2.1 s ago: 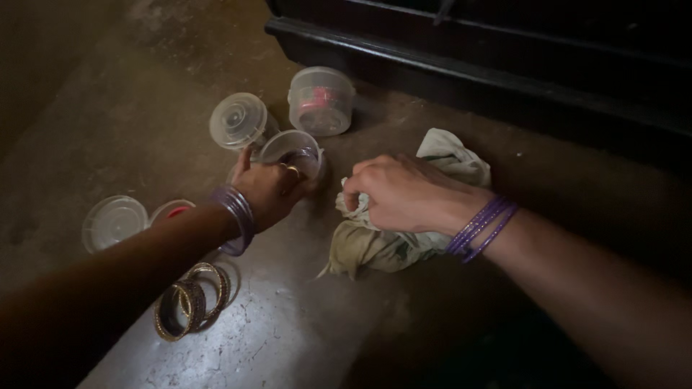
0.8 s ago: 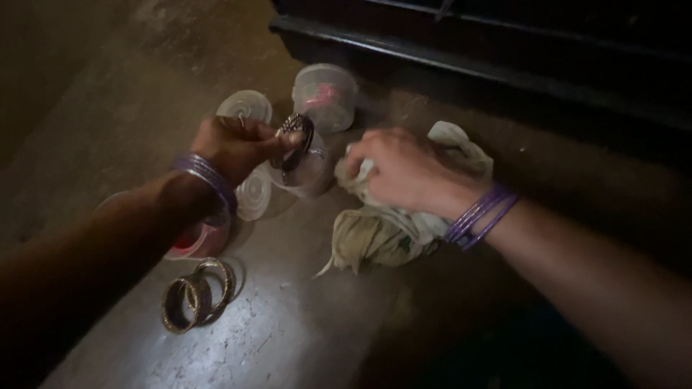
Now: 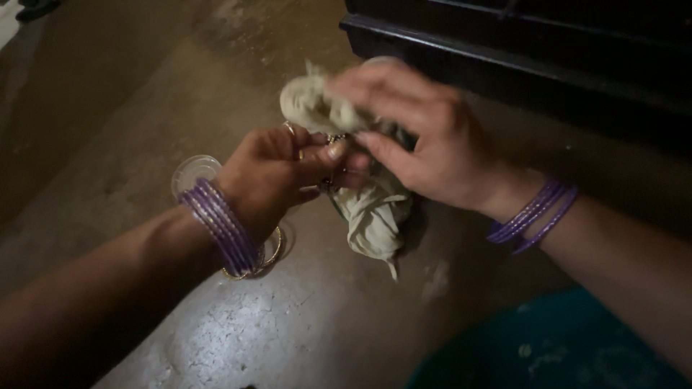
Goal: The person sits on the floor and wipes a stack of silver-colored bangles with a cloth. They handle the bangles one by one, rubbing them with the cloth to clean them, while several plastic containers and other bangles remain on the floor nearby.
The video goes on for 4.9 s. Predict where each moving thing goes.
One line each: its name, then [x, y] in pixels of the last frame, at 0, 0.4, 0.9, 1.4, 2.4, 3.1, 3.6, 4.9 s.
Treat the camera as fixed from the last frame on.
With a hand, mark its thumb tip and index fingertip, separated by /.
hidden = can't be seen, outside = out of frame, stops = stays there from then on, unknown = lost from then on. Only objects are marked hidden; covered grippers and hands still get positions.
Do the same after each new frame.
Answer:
stack of purple and silver bangles: [333, 151] [331, 149] [331, 116] outside [19, 19] outside outside [117, 41]
off-white cloth with green stripe: [365, 186] [360, 192] [370, 175] [351, 94] outside [217, 219] [215, 227] [218, 241]
left hand: [338, 150]/[349, 157] [332, 147]/[341, 150] [338, 110]/[345, 111] outside outside outside/[22, 59] outside/[24, 65] [57, 75]/[82, 111]
right hand: [360, 136]/[331, 95] [359, 159]/[318, 112] [367, 99]/[322, 71] unknown

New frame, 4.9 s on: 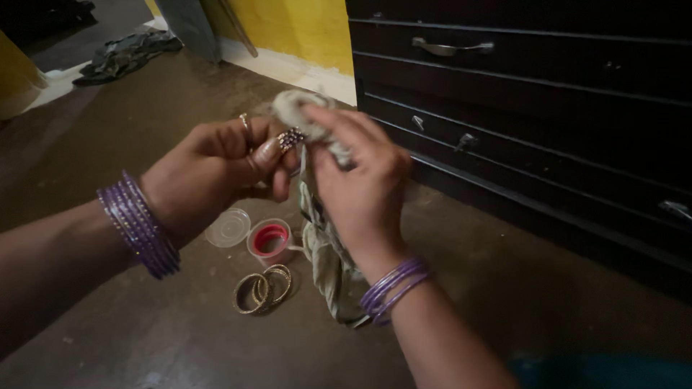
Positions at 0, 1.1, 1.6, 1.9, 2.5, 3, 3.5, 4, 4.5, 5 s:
stack of purple and silver bangles: [290, 143] [315, 137] [310, 145] [327, 142] [310, 153] [322, 137] [324, 125] [319, 144] [314, 142] [278, 107]
off-white cloth with green stripe: [324, 227] [312, 251] [328, 236] [333, 253] [343, 238] [338, 238] [336, 224] [349, 229] [332, 257] [340, 246]
left hand: [278, 153]/[283, 167] [296, 152]/[299, 166] [302, 156]/[308, 172] [311, 166]/[316, 178] [318, 165]/[327, 175] [306, 159]/[317, 172] [314, 154]/[322, 167] [321, 154]/[327, 171] [306, 155]/[316, 163] [242, 90]/[270, 95]
right hand: [316, 146]/[307, 110] [303, 153]/[296, 149] [324, 139]/[313, 111] [333, 151]/[324, 154] [324, 134]/[315, 110] [332, 144]/[336, 118] [338, 130]/[341, 104] [333, 127]/[312, 109] [323, 162]/[321, 168] [346, 168]/[341, 158]

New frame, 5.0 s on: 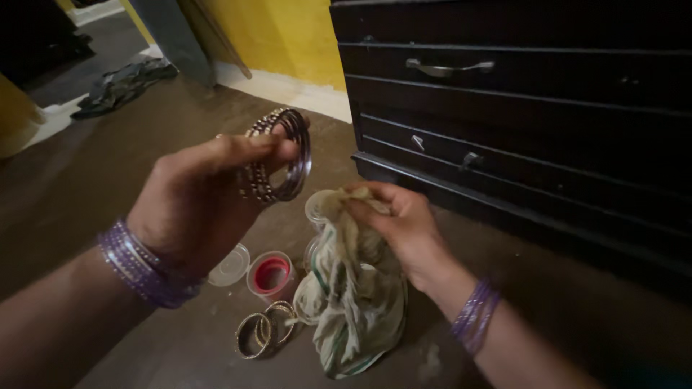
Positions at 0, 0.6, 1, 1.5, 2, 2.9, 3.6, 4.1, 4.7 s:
stack of purple and silver bangles: [278, 156] [287, 177] [298, 208] [306, 217] [369, 252] [356, 243] [331, 211] [360, 207] [372, 201]
off-white cloth with green stripe: [349, 290] [367, 286] [367, 291] [378, 279] [400, 262] [422, 207] [375, 264] [373, 262] [384, 261]
left hand: [239, 142]/[269, 144] [277, 146]/[285, 155] [299, 192]/[312, 174] [317, 191]/[315, 188] [390, 278]/[394, 253] [384, 251]/[386, 232] [353, 189]/[345, 184] [375, 196]/[370, 186] [389, 189]/[392, 172]
right hand: [352, 206]/[346, 194] [392, 222]/[377, 224] [380, 233]/[374, 222] [399, 210]/[392, 203] [414, 207]/[399, 199] [457, 175]/[417, 181] [375, 239]/[360, 227] [381, 218]/[363, 208] [375, 253]/[361, 241]

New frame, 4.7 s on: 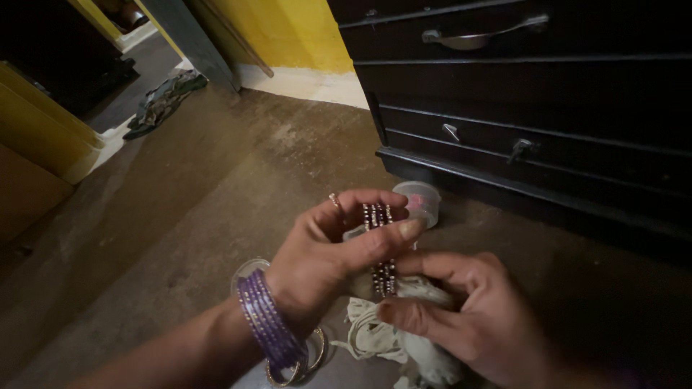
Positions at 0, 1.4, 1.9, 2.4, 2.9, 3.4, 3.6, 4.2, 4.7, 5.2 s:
stack of purple and silver bangles: [379, 249] [368, 290] [363, 237] [368, 233] [379, 252] [381, 274] [393, 274] [386, 237] [399, 245] [401, 252]
off-white cloth with green stripe: [402, 322] [421, 310] [401, 326] [408, 329] [410, 322] [411, 328] [413, 325] [421, 323] [428, 330] [422, 335]
left hand: [397, 235]/[404, 205] [373, 290]/[388, 252] [365, 268]/[367, 194] [365, 255]/[374, 197] [383, 267]/[387, 224] [382, 280]/[389, 240] [399, 283]/[409, 253] [386, 271]/[395, 190] [398, 264]/[401, 202] [402, 268]/[409, 217]
right hand: [388, 315]/[375, 292] [405, 295]/[391, 257] [410, 298]/[372, 277] [405, 293]/[371, 272] [423, 272]/[388, 243] [394, 287]/[385, 270] [419, 269]/[414, 249] [424, 270]/[396, 277] [418, 270]/[404, 256] [421, 299]/[397, 293]

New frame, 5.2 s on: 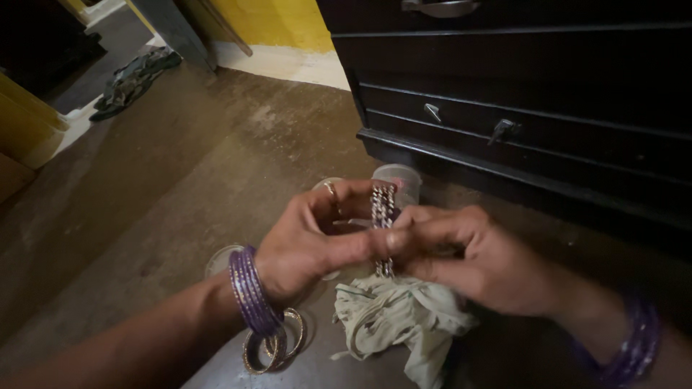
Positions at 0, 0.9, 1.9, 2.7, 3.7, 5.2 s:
stack of purple and silver bangles: [383, 228] [370, 231] [375, 265] [367, 219] [373, 221] [377, 214]
off-white cloth with green stripe: [403, 311] [398, 311] [402, 303] [413, 300] [409, 315] [416, 296]
left hand: [384, 244]/[393, 192] [366, 259]/[381, 191] [371, 246]/[398, 247] [369, 258]/[386, 180] [364, 266]/[381, 173] [371, 252]/[389, 174]
right hand: [403, 275]/[379, 270] [388, 279]/[373, 275] [398, 279]/[391, 263] [405, 240]/[373, 244] [387, 276]/[382, 271] [409, 258]/[380, 254]

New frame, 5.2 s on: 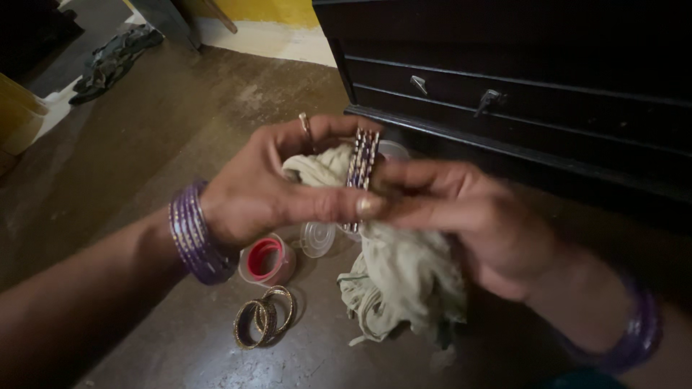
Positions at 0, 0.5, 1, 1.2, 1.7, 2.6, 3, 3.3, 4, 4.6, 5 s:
stack of purple and silver bangles: [361, 177] [346, 212] [353, 169] [351, 167] [351, 171] [358, 123] [355, 162] [347, 162] [265, 269] [244, 317] [248, 319]
off-white cloth with green stripe: [400, 257] [399, 270] [396, 280] [398, 270] [395, 279] [401, 263] [399, 240] [408, 239] [406, 252] [406, 259] [406, 258]
left hand: [354, 214]/[374, 137] [339, 184]/[370, 194] [347, 174]/[338, 122] [347, 196]/[350, 99] [349, 189]/[353, 132] [358, 131]/[362, 74] [349, 229]/[384, 108] [343, 213]/[363, 127] [277, 298]/[271, 241] [253, 342]/[243, 288] [265, 338]/[245, 294]
right hand: [393, 219]/[363, 217] [371, 213]/[380, 204] [377, 222]/[366, 213] [390, 227]/[364, 224] [369, 231]/[358, 238] [392, 195]/[369, 183] [411, 185]/[375, 207] [416, 157]/[387, 172] [407, 185]/[381, 184] [397, 200]/[379, 201] [396, 200]/[376, 196]

